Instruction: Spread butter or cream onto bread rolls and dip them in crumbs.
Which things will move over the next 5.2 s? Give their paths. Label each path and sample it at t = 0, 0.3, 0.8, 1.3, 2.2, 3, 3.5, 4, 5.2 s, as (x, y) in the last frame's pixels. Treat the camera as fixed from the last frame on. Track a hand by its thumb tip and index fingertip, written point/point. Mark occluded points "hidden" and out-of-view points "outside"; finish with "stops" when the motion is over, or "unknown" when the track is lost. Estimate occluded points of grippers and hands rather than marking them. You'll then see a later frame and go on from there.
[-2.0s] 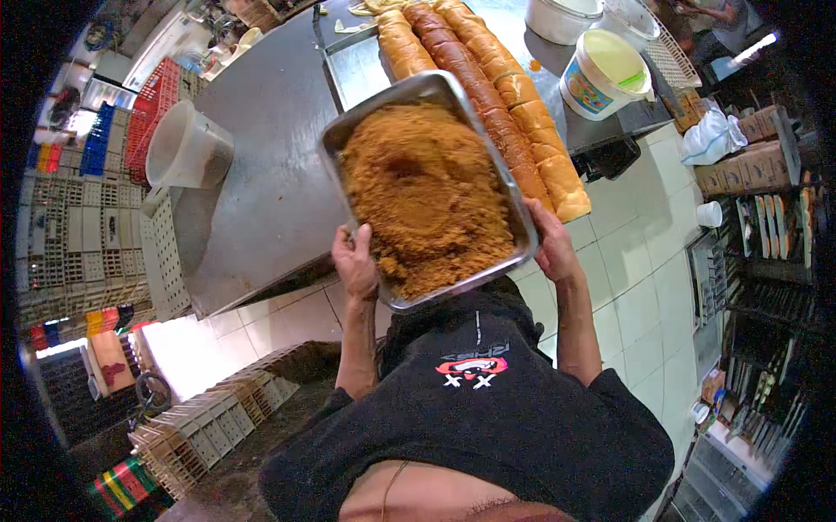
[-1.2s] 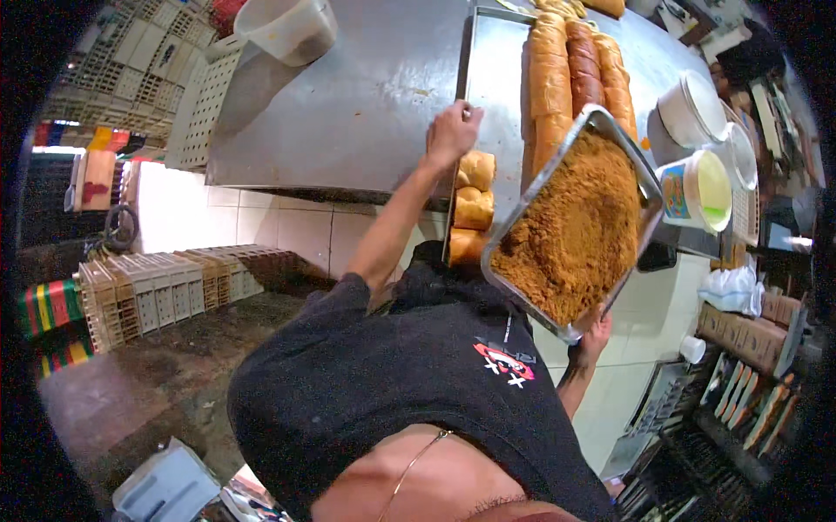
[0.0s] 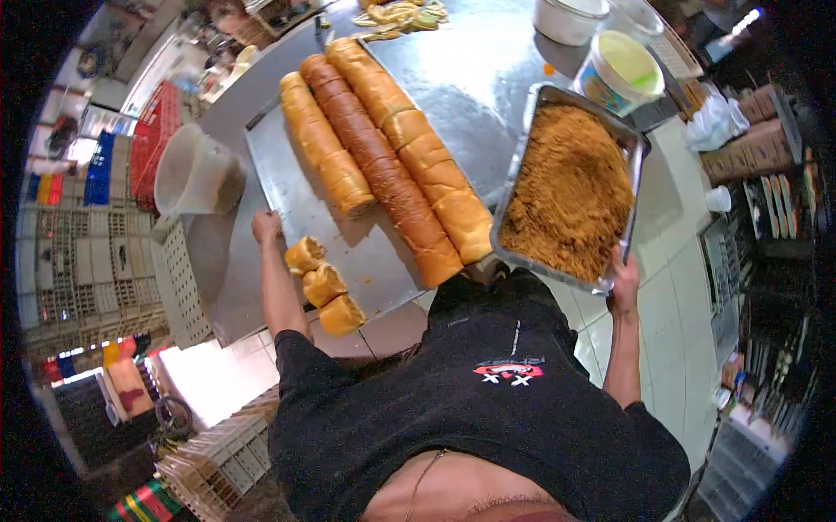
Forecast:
metal pan of brown crumbs: (568, 189) (535, 163) (464, 79) (482, 41) stops
large baking sheet: (359, 196) (360, 183) (386, 167) stops
short golden bread loaf: (323, 146) (320, 143) (353, 116) stops
dark brown bread loaf: (366, 144) (363, 144) (377, 116) stops
long golden bread loaf: (408, 130) (406, 133) (429, 116) stops
small crumb-coated roll: (304, 254) (310, 251) (312, 239) stops
small crumb-coated roll: (323, 284) (327, 282) (330, 269) stops
tub of yellow cream: (618, 76) (618, 76) (618, 76) (612, 85) (583, 96) stops
green spatula: (643, 80) (643, 80) (643, 80) (643, 80) (594, 108) (582, 138) (596, 100) (587, 87) (587, 84)
orange-brown bread piece: (440, 266) (434, 273) (444, 245) (444, 245) (444, 245) (417, 271) (487, 141) (593, 37) (564, 40)
brown sesame bread piece: (426, 240) (420, 244) (436, 209) stops
brown sesame bread piece: (410, 214) (405, 218) (414, 189) stops
golden bread piece: (475, 240) (473, 248) (488, 223) stops
left hand: (276, 211)/(271, 215) (289, 186)/(270, 184) (488, 154)/(463, 142) (419, 238)/(388, 239) (553, 130)/(543, 127) (435, 275)/(392, 280) (450, 177)/(443, 159) (598, 96)/(539, 40) (482, 88)/(518, 69)
right hand: (615, 243)/(615, 254) (581, 198)/(574, 204) (501, 79)/(498, 99) (621, 75)/(622, 74) (584, 66)/(583, 62) (591, 129)/(593, 128) (620, 93)/(615, 100) (618, 92)/(607, 76) (617, 87)/(609, 83)

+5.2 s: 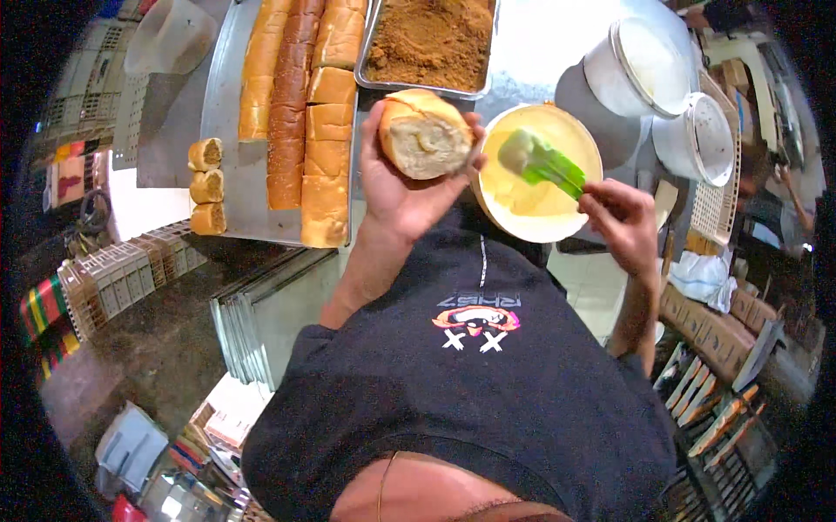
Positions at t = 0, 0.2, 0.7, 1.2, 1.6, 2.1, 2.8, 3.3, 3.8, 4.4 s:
green spatula: (551, 167) (520, 146) (505, 106) (570, 113) (511, 191) (553, 183) (535, 173) (541, 138) (517, 191) (553, 141)
orange-brown bread piece: (425, 133) (484, 130) (438, 146) (386, 138) (407, 130) stops
brown sesame bread piece: (285, 192) (285, 192) (285, 192) (285, 192) (282, 177) (274, 212) (437, 135) (377, 160) (375, 148) (463, 112)
left hand: (372, 105)/(448, 100) (412, 79)/(499, 81) (395, 87)/(465, 79) (395, 144)/(393, 112) (303, 182)/(271, 174) (290, 221)/(262, 209) (456, 173)/(419, 66) (394, 172)/(361, 125) (349, 139)/(346, 122) (402, 78)/(478, 84)
right hand: (580, 201)/(577, 188) (552, 175)/(557, 158) (542, 144)/(532, 127) (593, 154)/(595, 132) (544, 198)/(544, 201) (582, 200)/(578, 203) (573, 200)/(568, 181) (573, 171)/(568, 159) (542, 197)/(550, 201) (576, 183)/(581, 159)

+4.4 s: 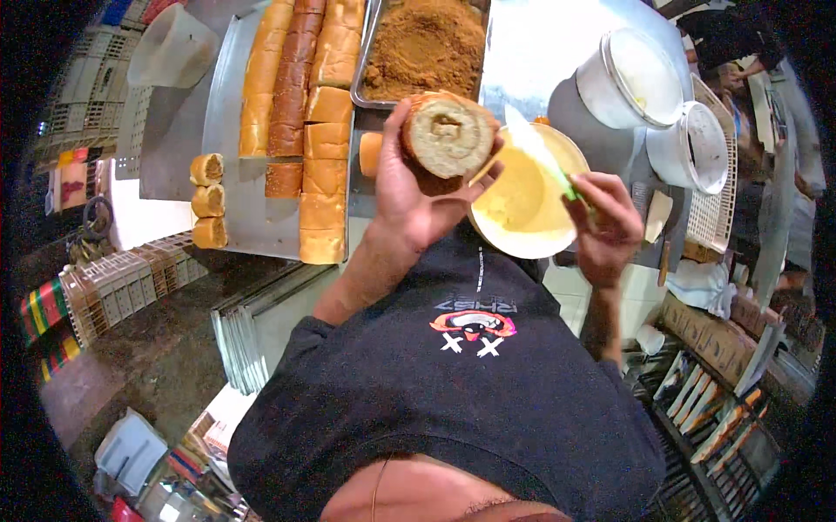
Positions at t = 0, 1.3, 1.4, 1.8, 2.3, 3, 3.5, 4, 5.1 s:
green spatula: (542, 159) (604, 154) (594, 164) (492, 222) (524, 172) (502, 141) (492, 217) (529, 170) (518, 105)
brown sesame bread piece: (448, 137) (442, 161) stops
brown sesame bread piece: (283, 179) (283, 179) (283, 179) (281, 168) (292, 157) (461, 183) (372, 166) (433, 151) (408, 134)
left hand: (395, 101)/(469, 105) (436, 173)/(437, 132) (381, 172)/(368, 134) (297, 173)/(270, 163) (336, 169)/(298, 139) (478, 220)/(445, 134) (337, 159)/(368, 129) (377, 118)/(443, 112) (343, 114)/(418, 87)
right hand: (565, 199)/(569, 177) (617, 194)/(627, 175) (609, 204)/(611, 196) (521, 218)/(524, 223) (552, 212)/(549, 197) (547, 181)/(541, 166) (512, 204)/(516, 207) (557, 207)/(559, 187) (535, 152)/(538, 141)

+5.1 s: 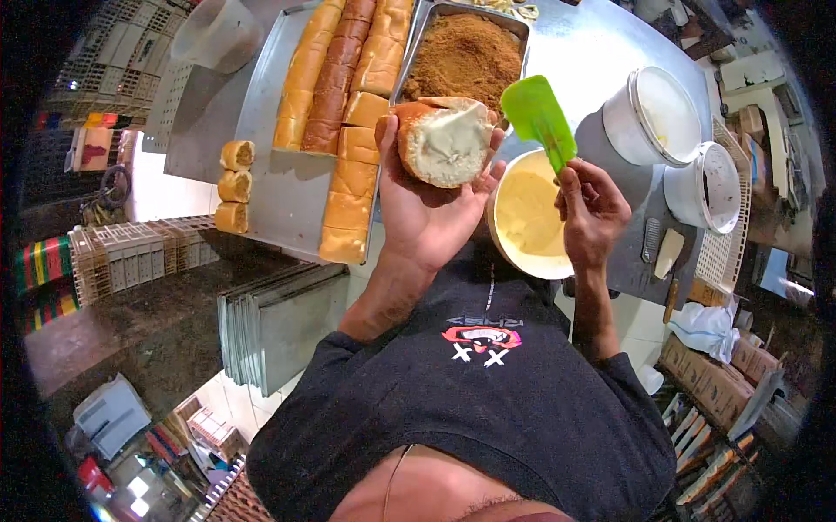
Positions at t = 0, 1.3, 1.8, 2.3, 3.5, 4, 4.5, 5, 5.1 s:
green spatula: (546, 128) (608, 170) (518, 238) (589, 177) (532, 214) (567, 199) (561, 181) (549, 131) (519, 149)
brown sesame bread piece: (444, 142) (401, 190) stops
golden bread piece: (344, 244) hidden (325, 244) (434, 170) (462, 164) (448, 140) (504, 118) (500, 119) (489, 117)
left hand: (385, 116)/(456, 100) (379, 233)/(347, 183) (341, 260)/(306, 235) (383, 180)/(452, 128) (497, 209)/(446, 119) (396, 108)/(462, 109) (445, 76)/(521, 79) (447, 88)/(506, 87) (438, 86)/(498, 79)
right hand: (558, 173)/(562, 164) (623, 210)/(630, 194) (548, 237)/(548, 239) (599, 226)/(601, 212) (564, 226)/(558, 220) (593, 225)/(589, 219) (598, 216)/(597, 201) (578, 182)/(583, 169) (550, 200)/(551, 184)

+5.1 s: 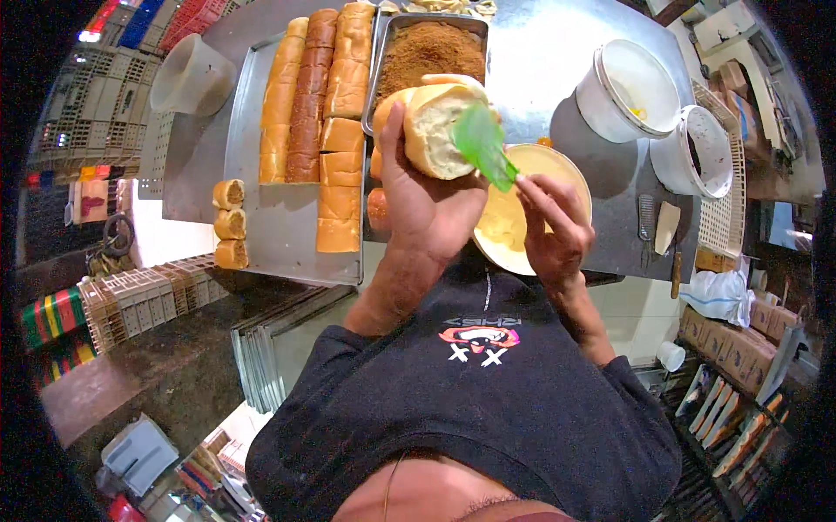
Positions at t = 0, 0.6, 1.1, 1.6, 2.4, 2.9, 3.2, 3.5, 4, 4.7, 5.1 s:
tub of yellow cream: (528, 209) (528, 209) (540, 198) (609, 180) (601, 170) stops
green spatula: (489, 150) (532, 217) (548, 215) (613, 205) stops
golden bread piece: (438, 127) (345, 186) (440, 235) (442, 213) (437, 132) (436, 28) (431, 33) (417, 5) (312, 42) (233, 166) (233, 166)
left hand: (389, 105)/(449, 86) (324, 183)/(337, 162) (430, 243)/(446, 214) (439, 221)/(457, 194) (357, 269)/(324, 256) (329, 264)/(297, 257) (325, 242)/(293, 232) (318, 255)/(287, 248) (317, 271)/(288, 270) (292, 300)/(270, 305) (308, 245)/(282, 241)
right hand: (525, 196)/(522, 180) (559, 218)/(559, 202) (582, 169)/(582, 183) (662, 180)/(658, 187) (433, 156)/(452, 102) (428, 41)/(462, 15) (433, 46)/(429, 9) (417, 8)/outside (325, 53)/(320, 25) (271, 130)/(275, 110) (396, 220)/(387, 182)

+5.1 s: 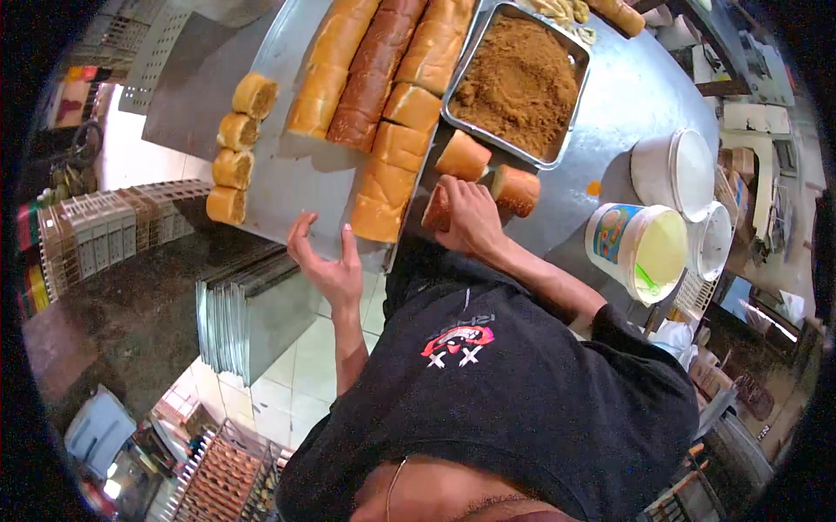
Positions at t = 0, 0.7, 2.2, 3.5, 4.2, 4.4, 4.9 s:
brown sesame bread piece: (516, 191) (516, 191) (516, 191) (516, 191) (544, 55) (534, 49) (559, 30)
brown sesame bread piece: (441, 209) (543, 41) (259, 67) (271, 56) stops
left hand: (345, 228)/(314, 216) (340, 230)/(308, 219) (303, 252)/(273, 247) (241, 111)/(250, 71) (346, 200)/(329, 162) (337, 207)/(321, 172) (329, 221)/(310, 190)
right hand: (442, 220)/(448, 179) (528, 49)/(569, 22) (260, 78)/(272, 57) (538, 182)/(552, 156) (525, 64)/(569, 51) (520, 58)/(564, 34) (547, 39)/(574, 16)

